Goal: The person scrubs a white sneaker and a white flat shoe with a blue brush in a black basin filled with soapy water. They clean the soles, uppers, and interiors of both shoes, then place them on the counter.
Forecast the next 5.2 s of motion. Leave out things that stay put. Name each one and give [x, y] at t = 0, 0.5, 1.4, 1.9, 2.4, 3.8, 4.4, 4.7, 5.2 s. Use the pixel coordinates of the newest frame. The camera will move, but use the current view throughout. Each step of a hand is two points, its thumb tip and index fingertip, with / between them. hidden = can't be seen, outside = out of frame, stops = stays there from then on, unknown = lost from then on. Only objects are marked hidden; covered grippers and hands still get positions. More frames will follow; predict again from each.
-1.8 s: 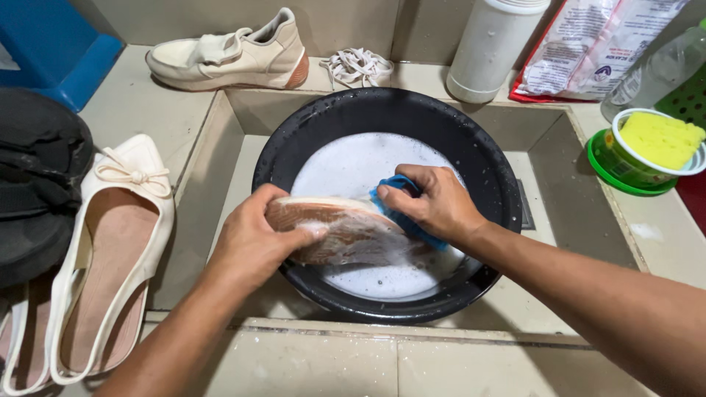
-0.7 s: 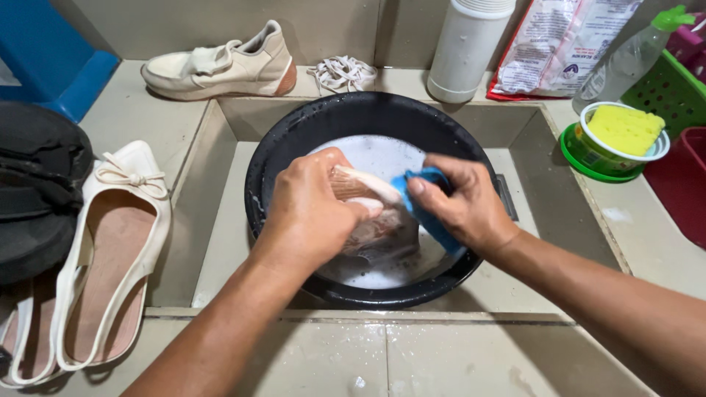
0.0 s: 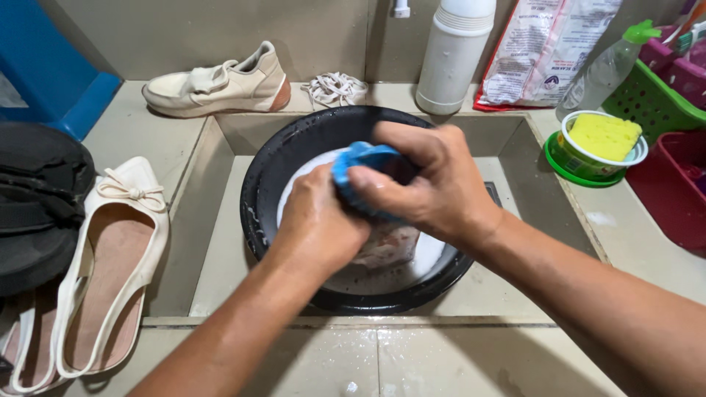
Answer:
white sneaker with tan sole: [381, 240] [373, 238] [362, 234] [351, 227] [346, 223] [312, 200] [335, 198] [325, 206] [318, 194]
blue scrub brush: [370, 179] [367, 186] [383, 195] [392, 204] [388, 199] [345, 188] [358, 165] [348, 187] [356, 190]
left hand: [359, 204]/[356, 182] [359, 210]/[348, 182] [365, 230]/[350, 204] [350, 218]/[323, 193] [343, 208]/[320, 185] [302, 204]/[287, 156] [334, 191]/[336, 145] [330, 195]/[337, 155] [304, 210]/[296, 162]
right hand: [375, 179]/[411, 180] [373, 180]/[408, 183] [362, 180]/[383, 190] [371, 182]/[388, 189] [363, 177]/[384, 187] [324, 179]/[350, 175] [327, 156]/[348, 141] [342, 176]/[368, 167] [340, 173]/[367, 172]

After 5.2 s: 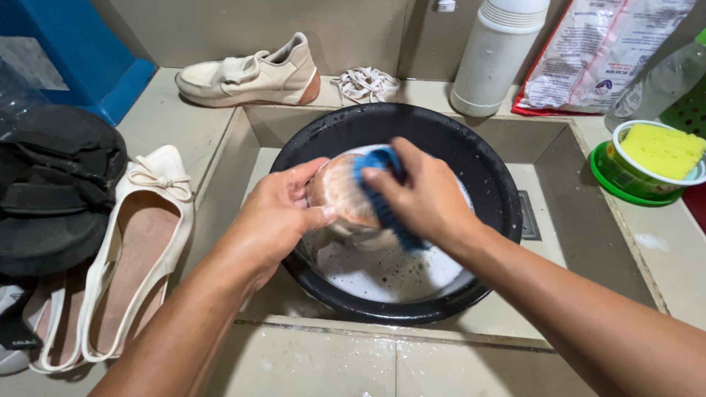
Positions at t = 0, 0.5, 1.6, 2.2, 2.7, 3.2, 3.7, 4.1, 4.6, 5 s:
white sneaker with tan sole: [347, 198] [329, 216] [332, 219] [334, 211] [348, 226] [352, 227] [354, 229] [367, 191] [400, 206] [410, 211]
blue scrub brush: [386, 196] [388, 215] [414, 226] [417, 224] [409, 207] [425, 212] [437, 221] [455, 187] [459, 158] [486, 166]
left hand: [333, 215]/[327, 164] [296, 233]/[298, 194] [272, 189]/[272, 162] [303, 193]/[299, 166] [338, 220]/[330, 204] [340, 222]/[332, 205] [339, 223]/[331, 204] [337, 206]/[335, 178] [385, 222]/[366, 145] [428, 217]/[398, 159]
right hand: [372, 179]/[398, 178] [366, 195]/[387, 192] [374, 197]/[399, 195] [389, 197]/[410, 195] [380, 180]/[401, 175] [393, 181]/[415, 178] [411, 189]/[434, 187] [469, 141]/[469, 159] [446, 129]/[459, 131] [453, 120]/[464, 141]

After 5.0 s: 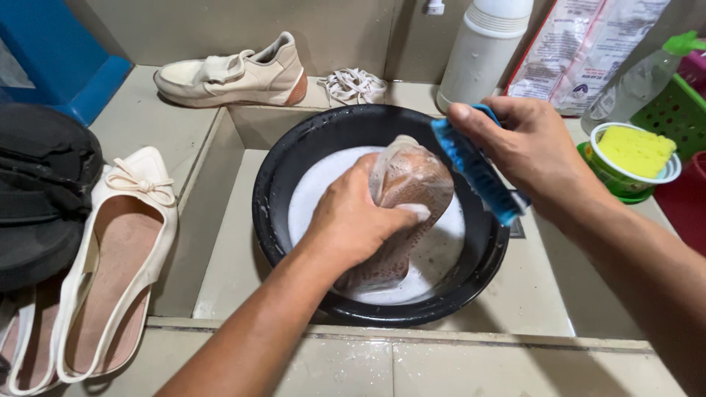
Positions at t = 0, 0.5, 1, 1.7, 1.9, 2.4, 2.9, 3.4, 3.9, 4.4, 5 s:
white sneaker with tan sole: [403, 210] [404, 215] [396, 216] [421, 229] [400, 215] [387, 209] [368, 211] [366, 212] [425, 233] [419, 235] [412, 206]
blue scrub brush: [477, 165] [457, 152] [441, 152] [404, 152] [467, 167] [456, 182] [417, 176] [412, 186] [414, 181] [414, 183] [480, 166]
left hand: [422, 215]/[390, 159] [422, 212]/[391, 163] [413, 202]/[384, 162] [433, 225]/[397, 179] [421, 218]/[390, 167] [409, 218]/[384, 162] [390, 207]/[371, 160] [386, 201]/[360, 158] [448, 215]/[427, 164] [443, 215]/[422, 168] [433, 213]/[415, 159]
right hand: [446, 121]/[454, 141] [405, 106]/[431, 130] [413, 108]/[433, 136] [381, 138]/[402, 136] [420, 120]/[445, 152] [415, 118]/[428, 157] [424, 102]/[421, 144] [425, 122]/[415, 147] [403, 165]/[434, 147] [405, 180]/[434, 154] [434, 125]/[449, 137]

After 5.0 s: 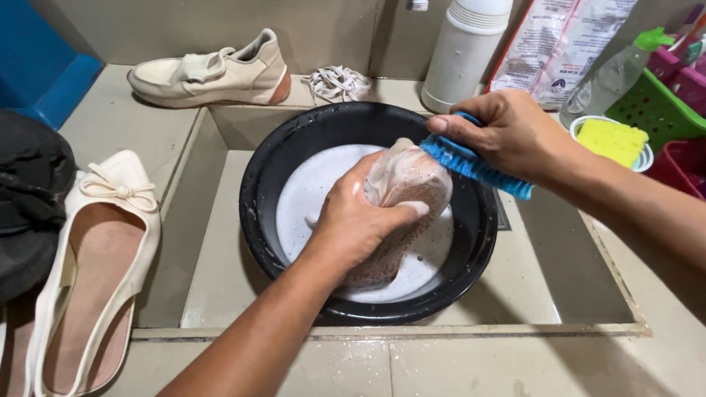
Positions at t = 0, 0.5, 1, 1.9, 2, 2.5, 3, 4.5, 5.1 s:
white sneaker with tan sole: [406, 204] [406, 216] [402, 219] [375, 227] [371, 225] [353, 222] [336, 223] [327, 234] [327, 231]
blue scrub brush: [472, 162] [463, 171] [454, 186] [412, 196] [416, 197] [400, 209] [390, 223] [337, 186] [355, 202]
left hand: [427, 211]/[407, 157] [426, 232]/[406, 174] [416, 242]/[400, 173] [362, 147]/[381, 167] [358, 148]/[376, 167] [333, 140]/[350, 162] [314, 137]/[333, 159] [291, 144]/[315, 159] [295, 144]/[315, 164]
right hand: [426, 122]/[440, 134] [407, 129]/[439, 155] [428, 128]/[425, 162] [393, 155]/[423, 182] [391, 155]/[423, 184] [377, 159]/[391, 187] [366, 170]/[385, 202] [340, 146]/[353, 179] [343, 163]/[367, 189]

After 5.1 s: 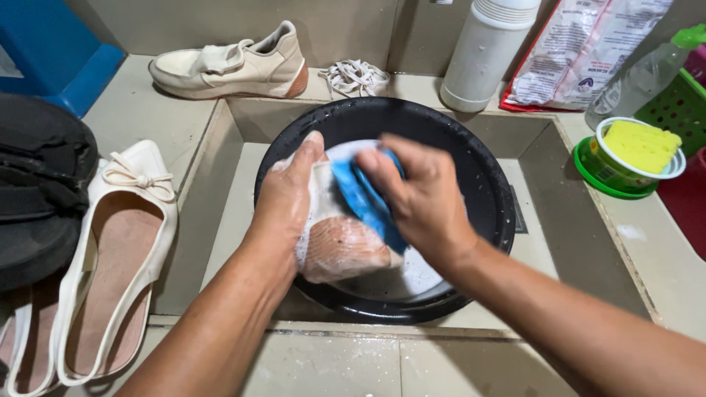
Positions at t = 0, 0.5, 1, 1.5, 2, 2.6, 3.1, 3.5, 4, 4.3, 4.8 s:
white sneaker with tan sole: [340, 226] [337, 228] [341, 228] [326, 224] [317, 226] [301, 227] [298, 226] [321, 224] [388, 170] [415, 180] [390, 160]
blue scrub brush: [370, 198] [360, 192] [368, 189] [389, 220] [384, 230] [350, 223] [350, 228] [399, 221] [499, 177] [447, 134] [436, 149]
left hand: [309, 137]/[329, 158] [304, 139]/[323, 161] [309, 136]/[331, 158] [284, 137]/[304, 160] [268, 149]/[289, 170] [253, 154]/[272, 166] [247, 155]/[268, 166] [282, 151]/[301, 176] [356, 127]/[378, 136] [415, 148]/[431, 141] [390, 153]/[403, 139]
right hand: [358, 158]/[383, 185] [357, 162]/[374, 189] [356, 150]/[375, 181] [362, 182]/[382, 204] [358, 191]/[373, 212] [352, 183]/[362, 210] [346, 194]/[368, 215] [380, 192]/[395, 203] [496, 123]/[489, 147] [443, 105]/[470, 113] [435, 129]/[465, 146]

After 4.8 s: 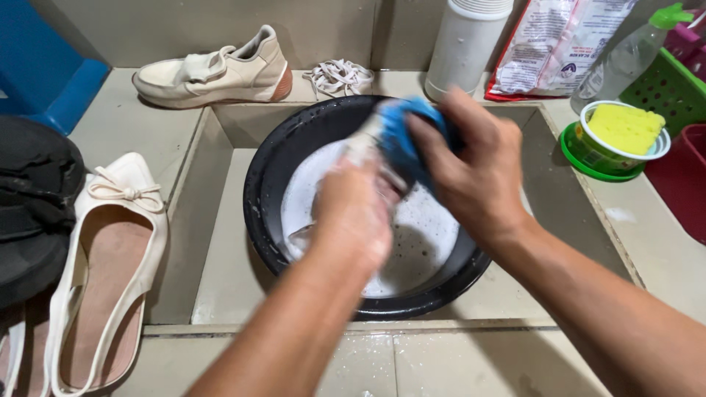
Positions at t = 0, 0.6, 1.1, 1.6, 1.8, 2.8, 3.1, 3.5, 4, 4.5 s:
white sneaker with tan sole: [370, 154] [368, 174] [381, 191] [361, 195] [336, 180] [323, 197] [328, 189] [335, 182] [340, 160] [331, 170]
blue scrub brush: [410, 141] [379, 126] [377, 130] [351, 144] [389, 188] [325, 178] [373, 196] [393, 198] [387, 181] [391, 183]
left hand: [368, 148]/[381, 134] [363, 146]/[374, 135] [329, 147]/[357, 135] [316, 164]/[331, 149] [294, 177]/[310, 165] [291, 186]/[300, 168] [281, 190]/[296, 175] [296, 151]/[308, 156] [324, 150]/[348, 156] [306, 161]/[323, 161]
right hand: [407, 121]/[438, 137] [393, 118]/[422, 128] [397, 123]/[422, 132] [374, 138]/[394, 142] [384, 161]/[406, 170] [329, 168]/[351, 169] [369, 181]/[389, 186] [383, 174]/[398, 178] [381, 150]/[402, 158] [390, 149]/[407, 158]

